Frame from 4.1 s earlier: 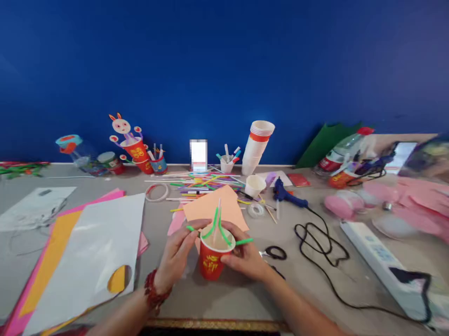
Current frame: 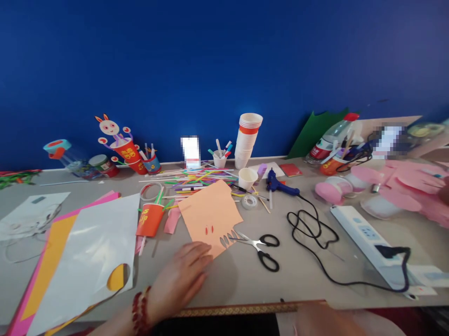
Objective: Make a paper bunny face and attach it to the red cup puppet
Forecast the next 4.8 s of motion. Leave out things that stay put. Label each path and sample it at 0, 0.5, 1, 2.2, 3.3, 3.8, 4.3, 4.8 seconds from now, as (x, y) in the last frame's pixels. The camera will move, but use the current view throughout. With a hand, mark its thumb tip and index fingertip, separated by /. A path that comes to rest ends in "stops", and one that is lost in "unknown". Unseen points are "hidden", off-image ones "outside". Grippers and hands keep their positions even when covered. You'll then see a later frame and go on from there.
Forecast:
left hand: (204, 271)/(215, 258) (213, 283)/(223, 262) (173, 244)/(181, 234) (121, 265)/(114, 245) (186, 235)/(190, 222) (190, 238)/(188, 219) (182, 261)/(186, 243) (181, 251)/(183, 240)

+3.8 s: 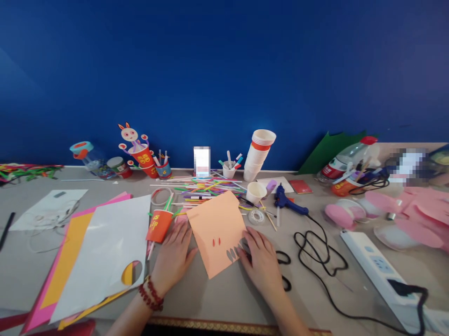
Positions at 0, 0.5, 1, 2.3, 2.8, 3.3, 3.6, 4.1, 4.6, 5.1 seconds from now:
round paper bunny face with green back: hidden (188, 253) (187, 255) (224, 249) (226, 259) (208, 235) (212, 237) (212, 236) (222, 254) (224, 281)
purple glue stick: (271, 186) (271, 186) (271, 186) (271, 186) (271, 186) (271, 186) (271, 187) (282, 182) (246, 235) (238, 250)
left hand: (195, 247)/(194, 228) (186, 270)/(191, 252) (186, 260)/(188, 249) (221, 257)/(224, 252) (221, 262)/(228, 257) (210, 237)/(215, 235) (213, 237)/(216, 233) (212, 235)/(215, 233) (211, 252)/(224, 256) (225, 266)/(225, 266)
right hand: (242, 247)/(242, 233) (241, 247)/(241, 235) (241, 248)/(239, 237) (229, 259)/(224, 259) (237, 259)/(232, 259) (242, 243)/(238, 240) (271, 197)/(275, 189) (276, 185)/(279, 185) (246, 241)/(241, 230) (235, 256)/(236, 247)

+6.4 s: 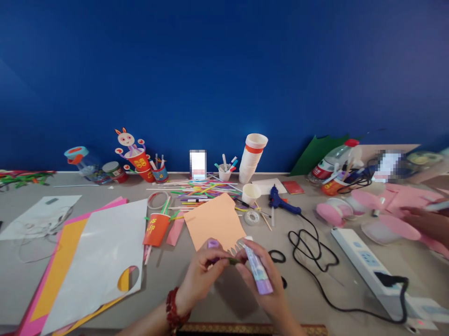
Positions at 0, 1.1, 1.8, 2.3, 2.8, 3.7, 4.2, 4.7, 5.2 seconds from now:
round paper bunny face with green back: (231, 260) hidden hidden (205, 246) (213, 256) (151, 198) (139, 193) (192, 236) (205, 252)
purple glue stick: (258, 271) (240, 268) (238, 258) (275, 229) (270, 224) stops
large thin roll of double-sided tape: (157, 201) (157, 201) (157, 201) (157, 201) (157, 201) (157, 200) (147, 192) (207, 224) (222, 235)
left hand: (228, 260)/(233, 261) (226, 293)/(232, 297) (217, 275)/(233, 280) (203, 244)/(205, 247) (209, 255)/(210, 259) (155, 201)/(152, 202) (143, 190)/(140, 193) (188, 231)/(192, 233) (203, 245)/(209, 252)
right hand: (243, 265)/(245, 243) (226, 267)/(230, 268) (242, 257)/(236, 250) (265, 232)/(264, 226) (264, 228)/(269, 232) (279, 249)/(278, 243) (280, 252)/(277, 246) (222, 244)/(228, 219) (225, 248)/(235, 222)

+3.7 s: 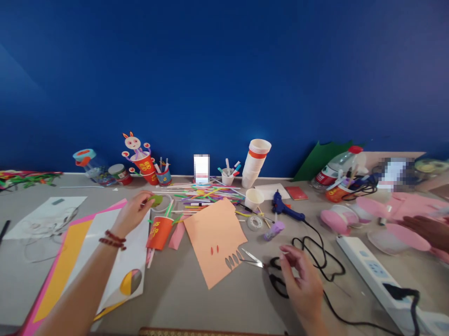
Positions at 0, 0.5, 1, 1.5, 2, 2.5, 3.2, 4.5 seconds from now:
round paper bunny face with green back: (155, 201) (143, 196) (195, 240) (208, 256) (206, 264) (224, 276) hidden hidden
large thin roll of double-sided tape: (161, 203) (151, 195) (211, 228) (226, 240) (216, 259) (213, 246) stops
left hand: (159, 204)/(155, 204) (147, 193)/(144, 196) (192, 234)/(196, 237) (207, 250)/(212, 256) (200, 258)/(205, 266) (214, 273)/(220, 277) (217, 271)/(225, 274) (216, 271)/(224, 273)
right hand: (283, 256)/(281, 249) (283, 258)/(281, 252) (226, 249)/(232, 224) (229, 253)/(239, 227) (231, 266)/(225, 256) (233, 257)/(230, 253) (229, 259)/(227, 262) (233, 262)/(234, 266)

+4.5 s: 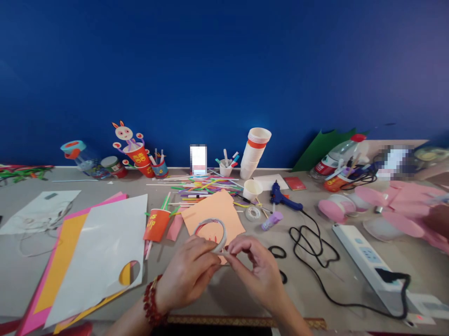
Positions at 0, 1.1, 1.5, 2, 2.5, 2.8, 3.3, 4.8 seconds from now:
round paper bunny face with green back: hidden (220, 267) (218, 272) (191, 265) (217, 250) (218, 257) stops
large thin roll of double-sided tape: (210, 236) (212, 237) (212, 237) (181, 246) (177, 247) stops
small white strip of tape: hidden hidden hidden (240, 246) (215, 257) (217, 252) (216, 250) (218, 247)
left hand: (213, 262)/(221, 264) (214, 258)/(218, 269) (203, 258)/(207, 268) (188, 259)/(190, 265) (212, 250)/(219, 256) (214, 253)/(221, 248) (214, 254)/(224, 250) (215, 247)/(218, 250)
right hand: (230, 254)/(232, 257) (230, 251)/(231, 259) (233, 260)/(229, 264) (247, 250)/(248, 252) (225, 258)/(225, 262) (228, 252)/(226, 257) (228, 250)/(226, 256) (226, 249)/(228, 231)

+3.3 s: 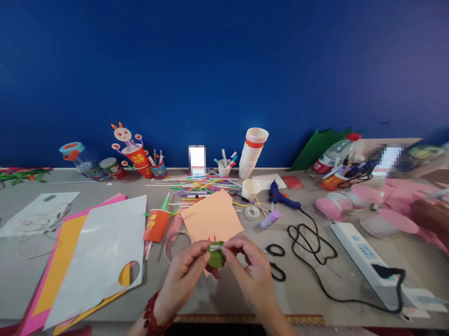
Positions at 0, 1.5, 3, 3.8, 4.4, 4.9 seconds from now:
small white strip of tape: (215, 248) (217, 245) (217, 244) hidden hidden (227, 248)
left hand: (213, 252)/(222, 249) (214, 246)/(217, 249) (208, 245)/(212, 251) (208, 254)/(216, 255) (209, 255)/(216, 256) (205, 253)/(210, 257)
right hand: (227, 248)/(225, 254) (224, 247)/(227, 230) (233, 245)/(228, 242) (219, 250)/(212, 248) (221, 250)/(213, 251) (235, 242)/(229, 244)

